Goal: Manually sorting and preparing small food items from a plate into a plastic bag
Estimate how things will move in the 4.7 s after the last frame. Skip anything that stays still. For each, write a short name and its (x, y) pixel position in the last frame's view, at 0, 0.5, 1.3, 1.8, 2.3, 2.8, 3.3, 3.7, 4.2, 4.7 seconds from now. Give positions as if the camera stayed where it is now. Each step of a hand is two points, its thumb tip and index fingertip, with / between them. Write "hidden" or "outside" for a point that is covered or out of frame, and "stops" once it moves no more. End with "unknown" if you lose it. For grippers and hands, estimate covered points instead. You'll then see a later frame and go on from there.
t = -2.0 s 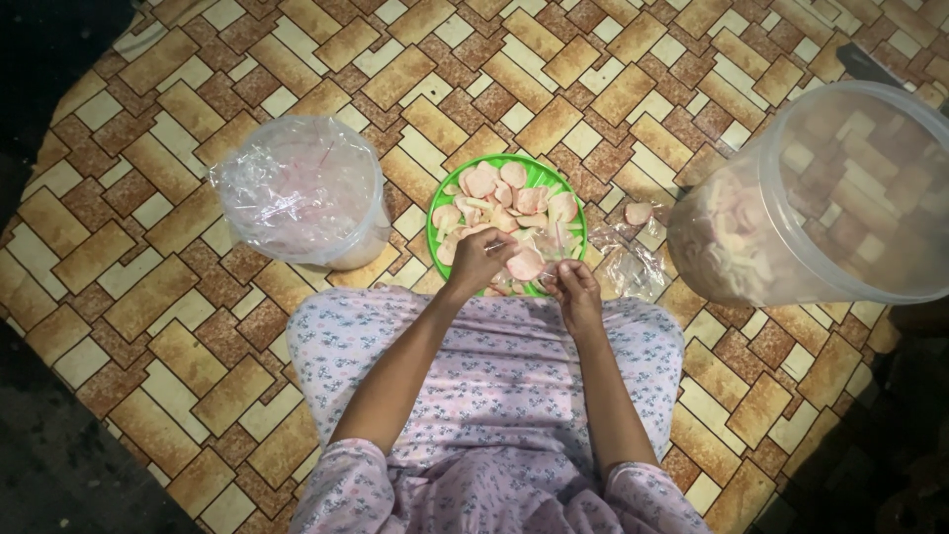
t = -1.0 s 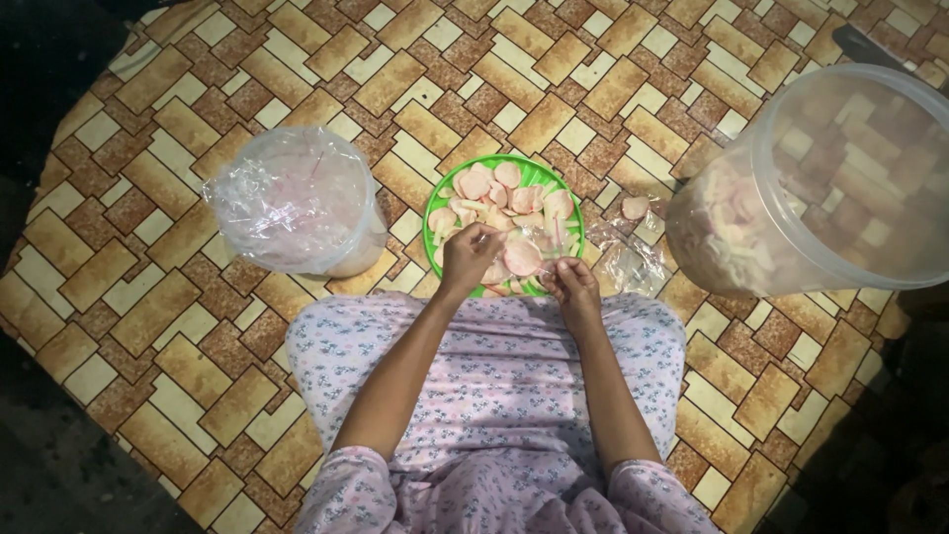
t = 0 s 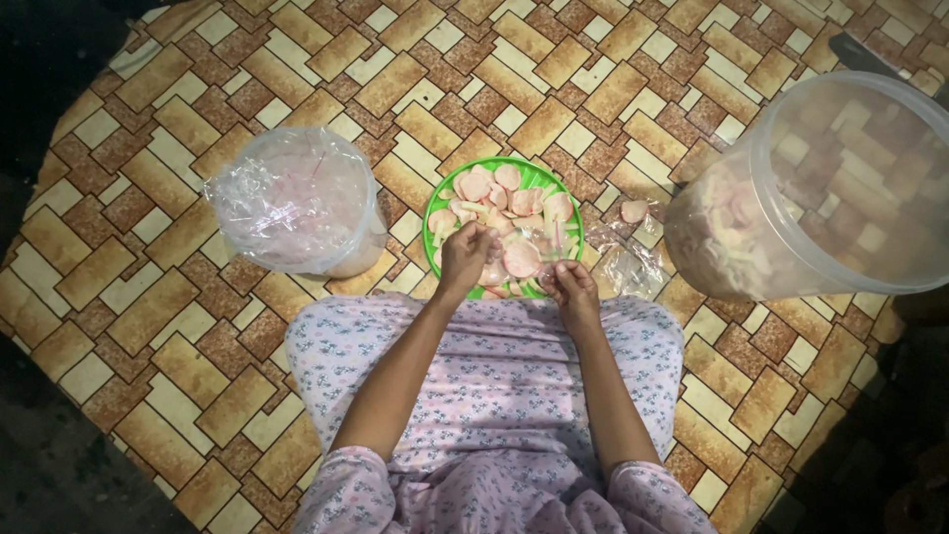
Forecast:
small clear plastic bag with a pink slice: (525, 257) (526, 257) (529, 250) (535, 251) (621, 243) (633, 168) stops
bunch of empty clear plastic bags: (627, 267) (627, 267) (627, 267) (627, 267) (627, 267) (627, 267) (627, 267) (644, 270) (640, 235) (595, 262)
left hand: (493, 232)/(497, 236) (499, 235)/(498, 233) (504, 251)/(490, 220) (492, 251)/(491, 222) (507, 256)/(506, 237) (508, 254)/(509, 241) (507, 256)/(510, 244) (507, 260)/(510, 247) (503, 262)/(510, 248) (515, 259)/(512, 246)
right hand: (560, 265)/(557, 264) (560, 267)/(557, 264) (563, 266)/(561, 264) (573, 269)/(572, 267) (654, 257)/(657, 261) (641, 236)/(643, 234) (599, 250)/(596, 217) (598, 256)/(601, 237) (644, 245)/(650, 238) (647, 250)/(654, 253)

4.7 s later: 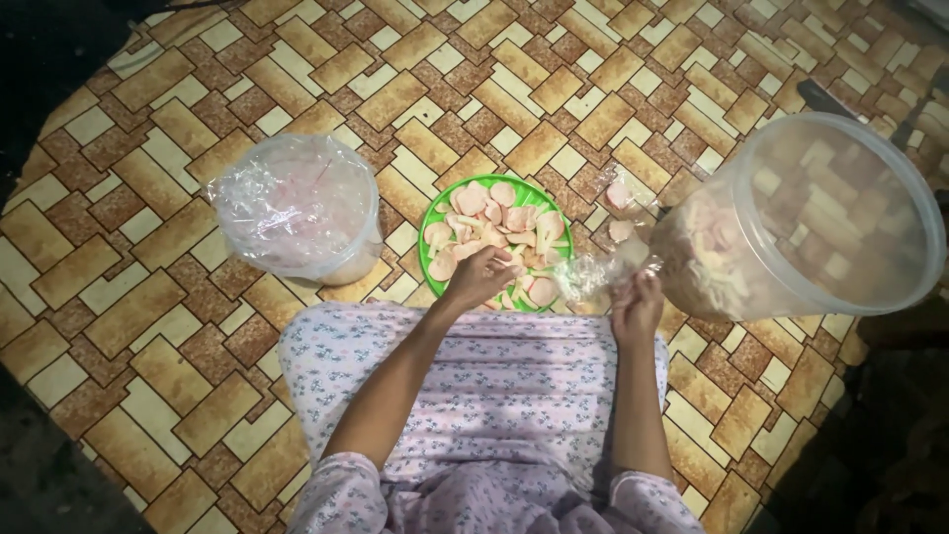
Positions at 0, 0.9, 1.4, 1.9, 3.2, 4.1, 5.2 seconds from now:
small clear plastic bag: (608, 270) (530, 279) (531, 281) (528, 279) (530, 290) stops
left hand: (512, 272)/(509, 260) (505, 271)/(505, 250) (501, 264)/(501, 263) (498, 251)/(499, 254) (530, 301)/(529, 295) (521, 288)/(514, 288) (514, 299)/(523, 282)
right hand: (637, 269)/(643, 272) (545, 283)/(549, 278) (553, 284)/(555, 282) (554, 284)/(555, 279) (526, 303)/(532, 297) (537, 290)/(542, 291) (523, 310)/(526, 297)

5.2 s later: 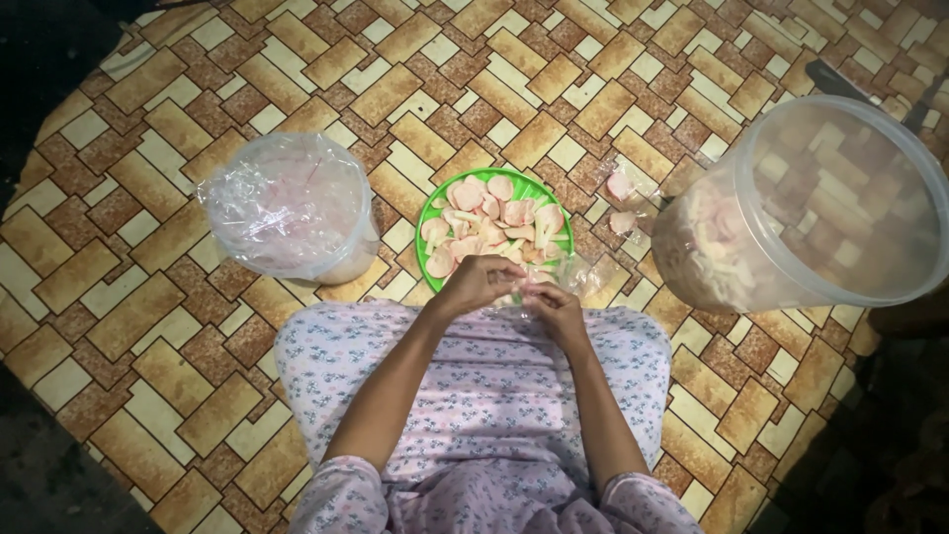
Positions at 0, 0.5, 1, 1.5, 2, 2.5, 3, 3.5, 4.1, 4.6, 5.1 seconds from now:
small clear plastic bag: (523, 291) (527, 289) (525, 292) (522, 290) (525, 289) (519, 290) (519, 276) (503, 245) (487, 237) stops
left hand: (512, 295)/(521, 277) (518, 306)/(522, 283) (516, 299)/(518, 291) (512, 287)/(511, 283) (520, 293)/(522, 277) (518, 295)/(520, 283) (508, 273)/(513, 265) (495, 245)/(492, 235) (481, 234)/(474, 224) stops
right hand: (523, 306)/(525, 292) (521, 309)/(519, 305) (519, 303)/(519, 289) (524, 292)/(521, 285) (522, 305)/(518, 296) (521, 302)/(516, 291) (531, 290)/(523, 277) (522, 307)/(519, 290) (508, 323)/(503, 307) (507, 323)/(501, 312) (504, 329)/(495, 315)

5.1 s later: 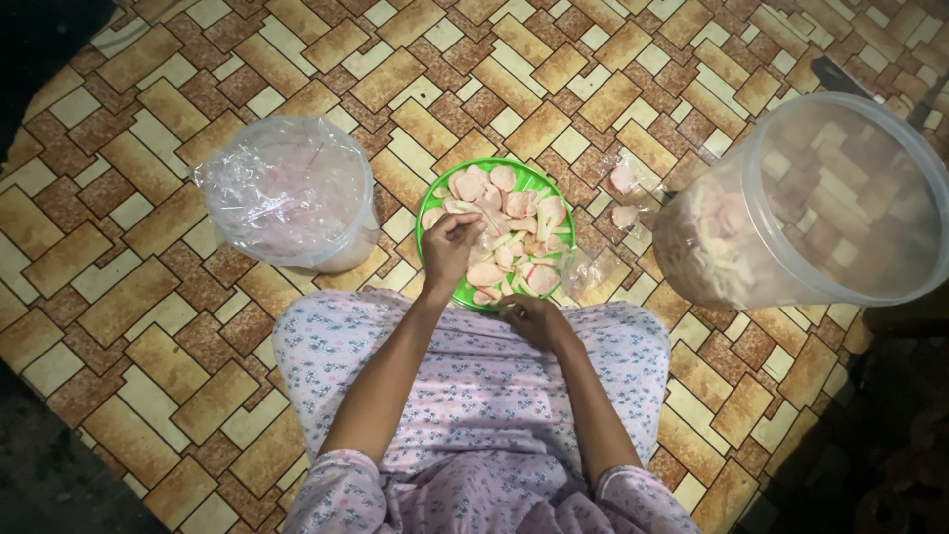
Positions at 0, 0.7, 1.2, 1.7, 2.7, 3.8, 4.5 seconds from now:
small clear plastic bag: (492, 227) (493, 226) (487, 223) (484, 222) (487, 221) (480, 226) (517, 262)
left hand: (487, 225)/(479, 215) (486, 226)/(480, 216) (477, 219)/(470, 209) (475, 217)/(469, 208) (480, 220)/(474, 212) (472, 220)/(466, 210) (502, 263)/(506, 257)
right hand: (504, 321)/(495, 307) (503, 320)/(498, 307) (502, 317)/(493, 305) (517, 283)/(512, 271) (536, 263)/(539, 253) (488, 243)/(490, 244) (550, 265)/(552, 266)

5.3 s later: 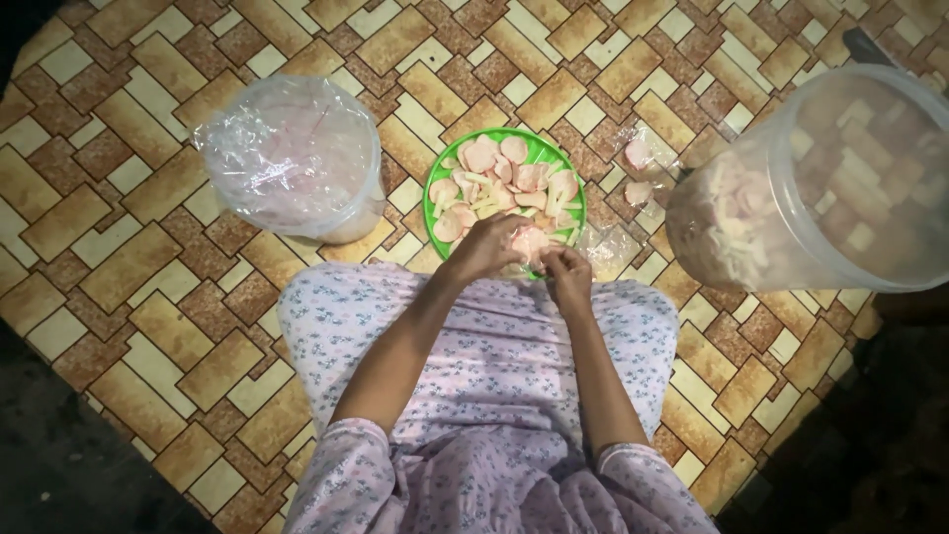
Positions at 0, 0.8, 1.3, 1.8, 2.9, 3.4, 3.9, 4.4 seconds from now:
small clear plastic bag: (526, 248) (517, 256) (510, 269) (505, 277) (504, 276) (505, 277) (505, 271) (505, 266)
round pink food slice: (528, 242) (515, 248) (504, 272) (499, 281) (498, 280) (498, 281) (497, 274) (498, 271)
left hand: (525, 262)/(534, 224) (521, 250)/(526, 228) (521, 263)/(516, 250) (513, 275)/(514, 259) (516, 277)/(517, 261) (512, 276)/(513, 266) (514, 261)/(517, 249) (515, 258)/(524, 240)
right hand: (543, 253)/(544, 253) (520, 261)/(525, 255) (519, 262)/(522, 257) (520, 266)/(523, 260) (520, 266)/(521, 261) (522, 266)/(522, 263) (511, 270)/(515, 257) (510, 273)/(512, 260)

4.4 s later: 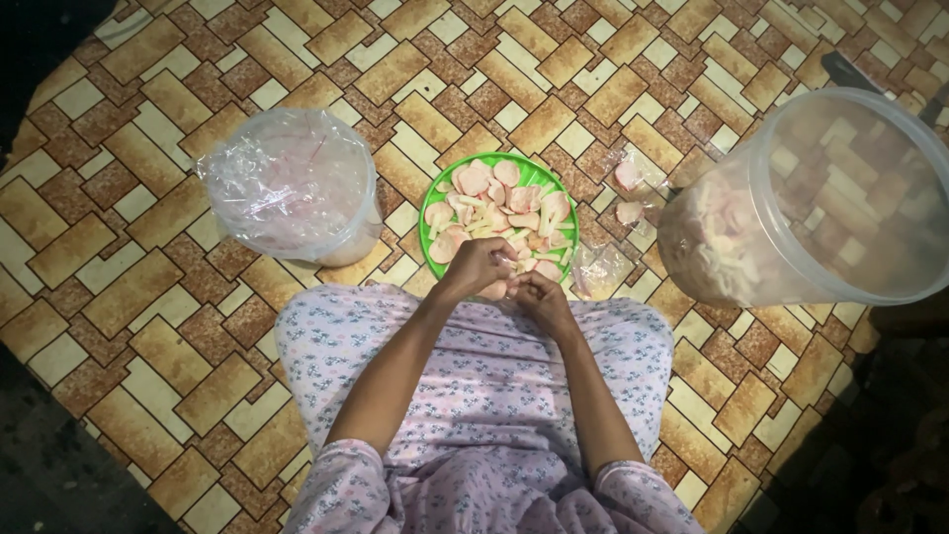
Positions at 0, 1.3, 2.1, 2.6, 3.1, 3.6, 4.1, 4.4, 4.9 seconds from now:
small clear plastic bag: (501, 285) (509, 277) (511, 270) (512, 266) (523, 262) (528, 256) stops
round pink food slice: (494, 289) (502, 283) (502, 280) (506, 277) (522, 265) (531, 256) stops
left hand: (510, 276)/(518, 258) (516, 266)/(515, 262) (508, 253)/(512, 264) (515, 266)/(508, 251) (508, 268)/(507, 252) (502, 234)/(503, 235) (504, 262)/(502, 234) (502, 244)/(502, 236) (494, 225)/(502, 231)
right hand: (506, 291)/(508, 279) (518, 279)/(524, 266) (518, 281)/(517, 278) (528, 271)/(526, 271) (548, 265)/(544, 265) stops

